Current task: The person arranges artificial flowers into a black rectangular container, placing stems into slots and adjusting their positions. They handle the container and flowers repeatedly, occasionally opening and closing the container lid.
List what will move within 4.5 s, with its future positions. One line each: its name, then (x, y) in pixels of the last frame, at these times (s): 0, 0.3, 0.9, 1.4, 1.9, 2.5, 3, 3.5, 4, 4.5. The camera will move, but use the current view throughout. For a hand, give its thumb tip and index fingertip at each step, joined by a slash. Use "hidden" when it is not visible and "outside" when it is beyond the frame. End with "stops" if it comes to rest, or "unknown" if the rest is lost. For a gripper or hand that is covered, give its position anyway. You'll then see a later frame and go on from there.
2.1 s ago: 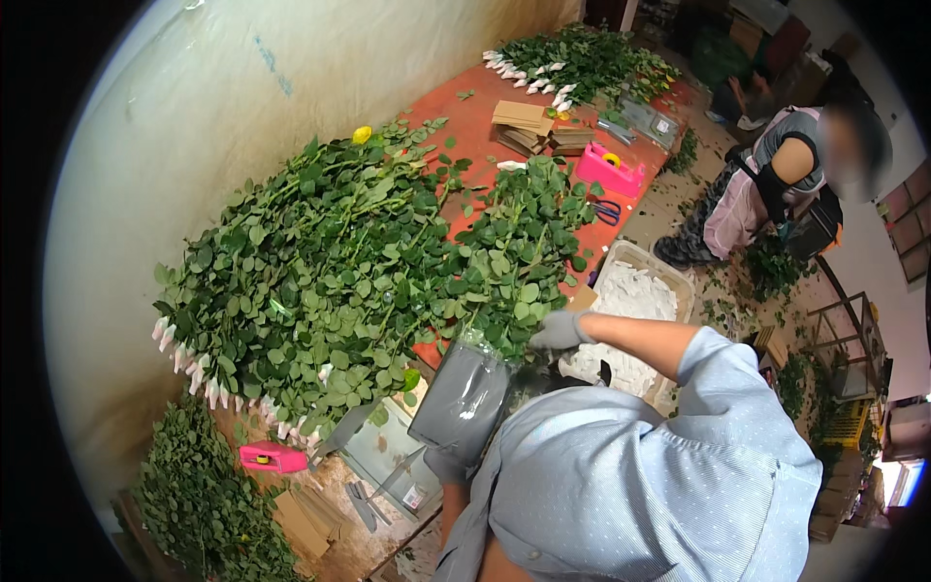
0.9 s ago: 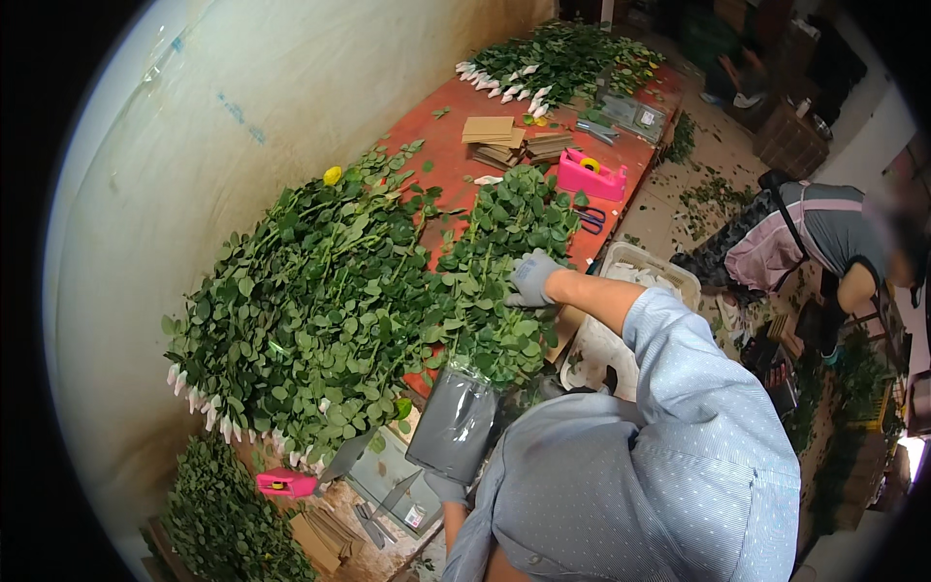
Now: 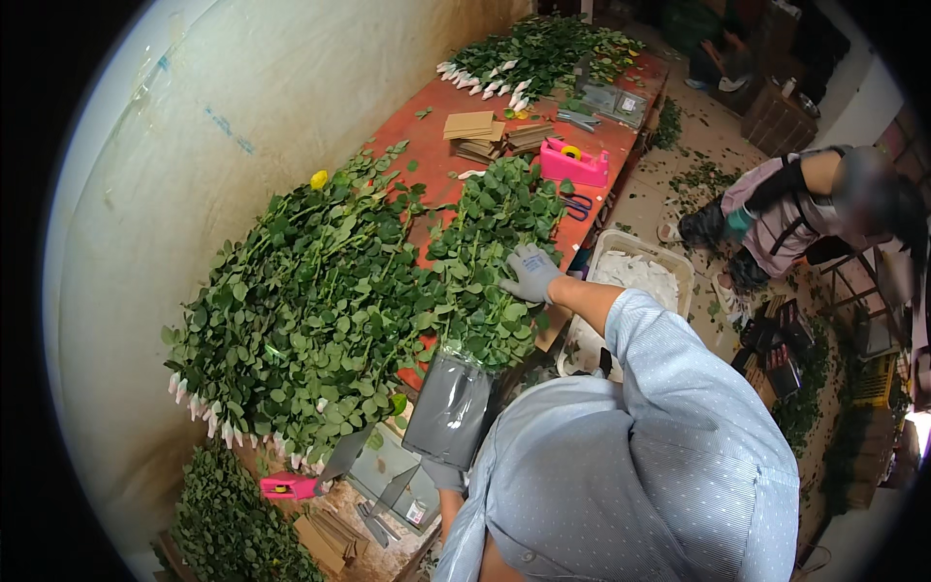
left hand: (444, 438)/(432, 430) (447, 441)/(434, 434) (446, 436)/(431, 428) (449, 437)/(431, 429) (448, 435)/(431, 428) (448, 437)/(433, 429) (451, 441)/(438, 433) (455, 445)/(444, 437) (455, 447)/(447, 438) (457, 451)/(452, 443)

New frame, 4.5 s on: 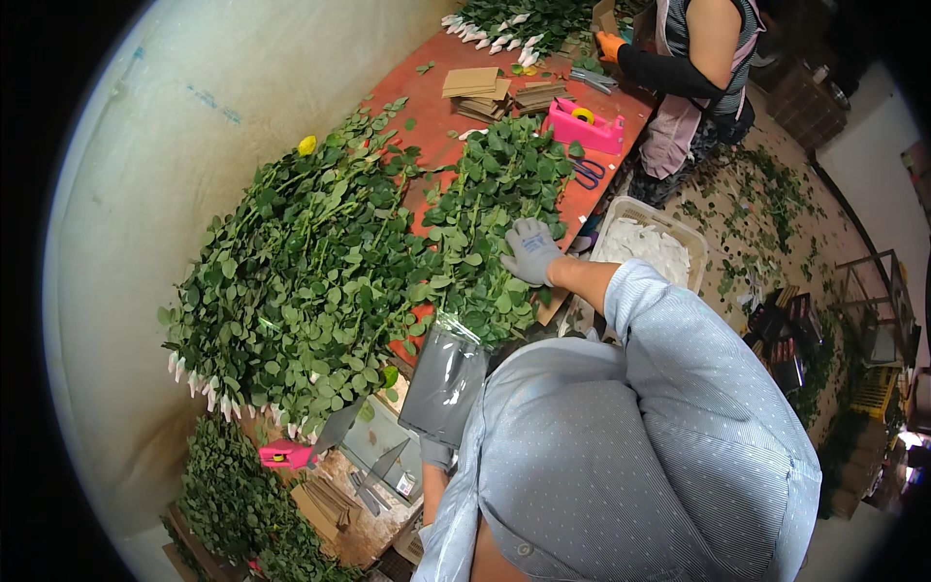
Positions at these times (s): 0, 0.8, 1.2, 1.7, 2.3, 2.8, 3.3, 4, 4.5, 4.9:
left hand: (450, 423)/(445, 413) (449, 420)/(451, 412) (449, 416)/(453, 409) (454, 422)/(456, 417) (448, 405)/(445, 395) (447, 408)/(438, 397) (449, 412)/(435, 401) (443, 410)/(430, 398) (444, 409)/(433, 399) (435, 428)/(439, 423)

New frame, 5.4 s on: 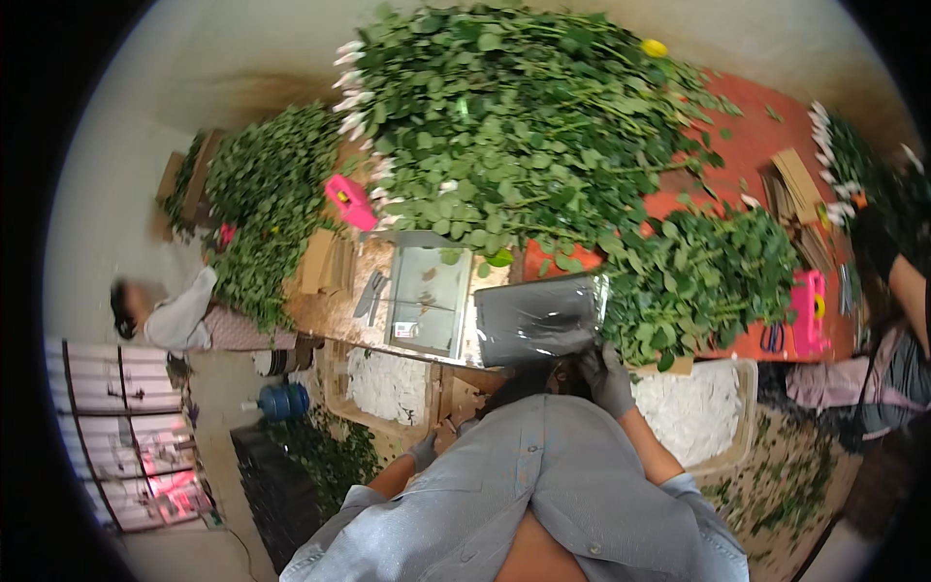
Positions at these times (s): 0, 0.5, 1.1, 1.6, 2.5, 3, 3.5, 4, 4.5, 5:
rose bouquet in dark gray wrapper: (618, 303) (634, 288) (583, 246) (464, 241) (485, 253) (299, 151) (272, 157) (401, 180) (513, 271) (501, 257)
left hand: (445, 444)/(442, 444) (439, 407)/(442, 407) (390, 376)/(396, 369) (381, 263)/(396, 263) (413, 267)/(424, 269) (314, 225)/(330, 202) (311, 236)/(321, 209) (361, 243)/(366, 218) (405, 245)/(417, 242) (375, 240)/(394, 239)
right hand: (603, 348)/(594, 340) (636, 310)/(628, 304) (605, 313)/(598, 285) (514, 269)/(507, 263) (487, 295)/(492, 291) (312, 162)/(316, 130) (247, 157)/(236, 139) (434, 236)/(438, 204) (512, 306)/(509, 308) (473, 307)/(486, 299)

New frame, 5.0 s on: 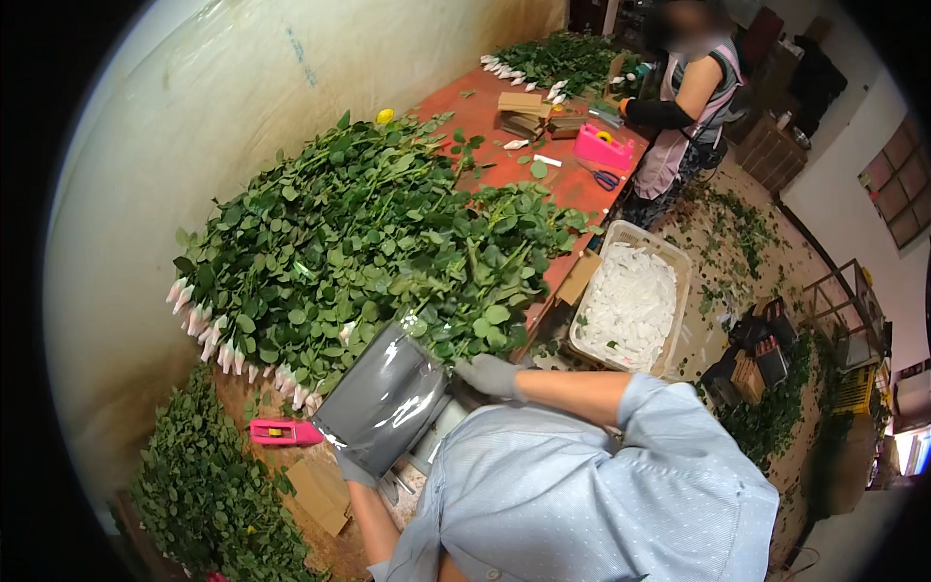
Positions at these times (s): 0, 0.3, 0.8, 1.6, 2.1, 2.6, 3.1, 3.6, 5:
rose bouquet in dark gray wrapper: (433, 335) (429, 349) (405, 370) (409, 365) (403, 370) (425, 354) (453, 343) (446, 316) (446, 345)
blue-handled scissors: (601, 176) (601, 176) (601, 176) (601, 176) (601, 176) (601, 176) (601, 176) (618, 182) (611, 233)
left hand: (337, 435)/(348, 421) (356, 432)/(362, 422) (373, 422)/(381, 421) (392, 429)/(399, 431) (387, 451)/(385, 450) (364, 461)/(360, 451) (434, 435)/(415, 418) (434, 429)/(406, 413) (432, 437)/(413, 418)
right hand: (461, 377)/(460, 367) (395, 420)/(373, 385) (375, 429)/(336, 386) (373, 416)/(346, 384) (380, 417)/(344, 392) (479, 279)/(473, 273) (559, 257)/(558, 251) (604, 208)/(607, 208) (607, 229)/(601, 229)

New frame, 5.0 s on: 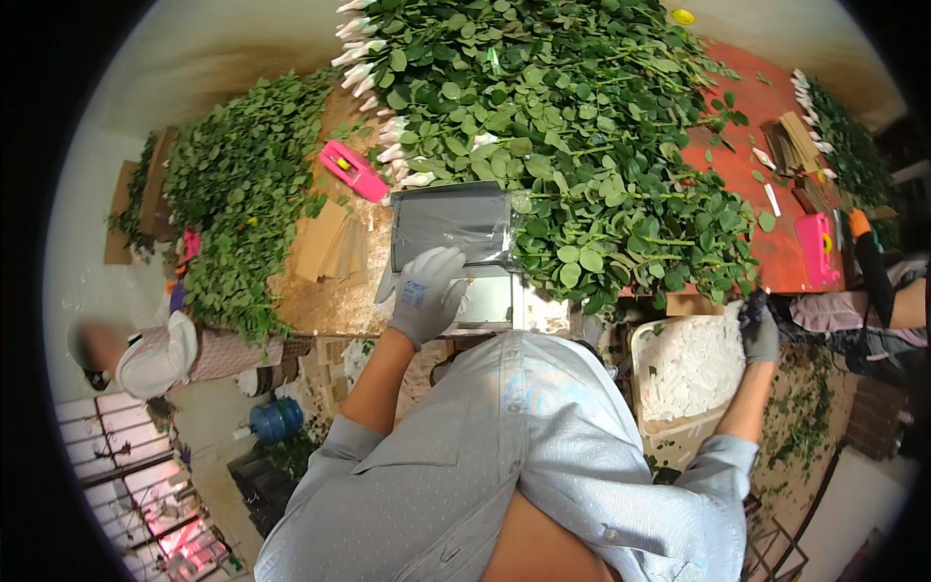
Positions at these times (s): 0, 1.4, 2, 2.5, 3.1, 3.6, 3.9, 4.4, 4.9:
rose bouquet in dark gray wrapper: (553, 233) (540, 226) (535, 225) (533, 220) (528, 222) (561, 229) (561, 224) (551, 237) (532, 231)
blue-handled scissors: (752, 306) (553, 277) (537, 267) (512, 259) (461, 221) (680, 271) (727, 292) (748, 253) (758, 253)
left hand: (460, 289)/(462, 259) (443, 287)/(449, 265) (440, 285)/(448, 265) (435, 290)/(439, 270) (422, 293)/(425, 273) (430, 249)/(436, 220) (417, 251)/(430, 223) (426, 251)/(430, 239) (422, 241)/(427, 234)
right hand: (754, 299)/(750, 293) (565, 293)/(558, 264) (548, 280)/(534, 258) (532, 269)/(519, 248) (469, 222)/(448, 193) (681, 274)/(688, 263) (726, 291)/(721, 295) (752, 252)/(760, 251) (571, 228)/(575, 202)

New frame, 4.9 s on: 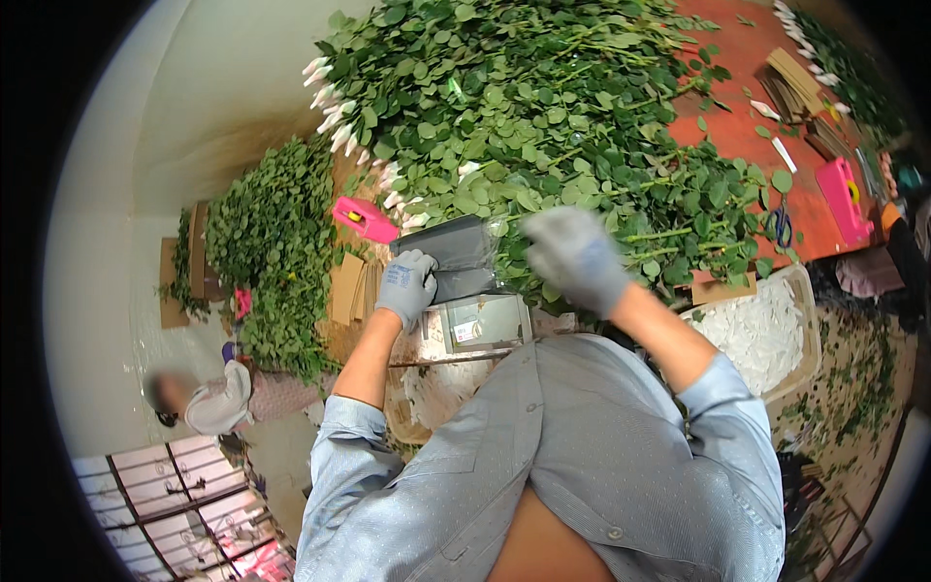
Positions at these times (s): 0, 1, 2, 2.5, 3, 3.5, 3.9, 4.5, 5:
rose bouquet in dark gray wrapper: (531, 247) (483, 257) (464, 251) (441, 264) (436, 254) (408, 259) (409, 264) (422, 259) (422, 259)
brown cardboard divider: hidden hidden hidden hidden (279, 309) (279, 309) (279, 309) (280, 309) (298, 307)
left hand: (429, 277)/(432, 269) (442, 264)/(447, 260) (402, 292)/(397, 277) (450, 315)/(443, 296) (421, 281)/(400, 259) (409, 319)/(409, 309) (418, 341)/(418, 331) (418, 283)/(419, 259) (385, 307)/(381, 294)
right hand: (545, 247)/(540, 221) (493, 259)/(493, 250) (446, 270)/(440, 260) (441, 245)/(437, 236) (454, 185)/(428, 157) (480, 300)/(474, 281) (461, 290)/(473, 273) (395, 296)/(401, 279) (399, 294)/(400, 279)

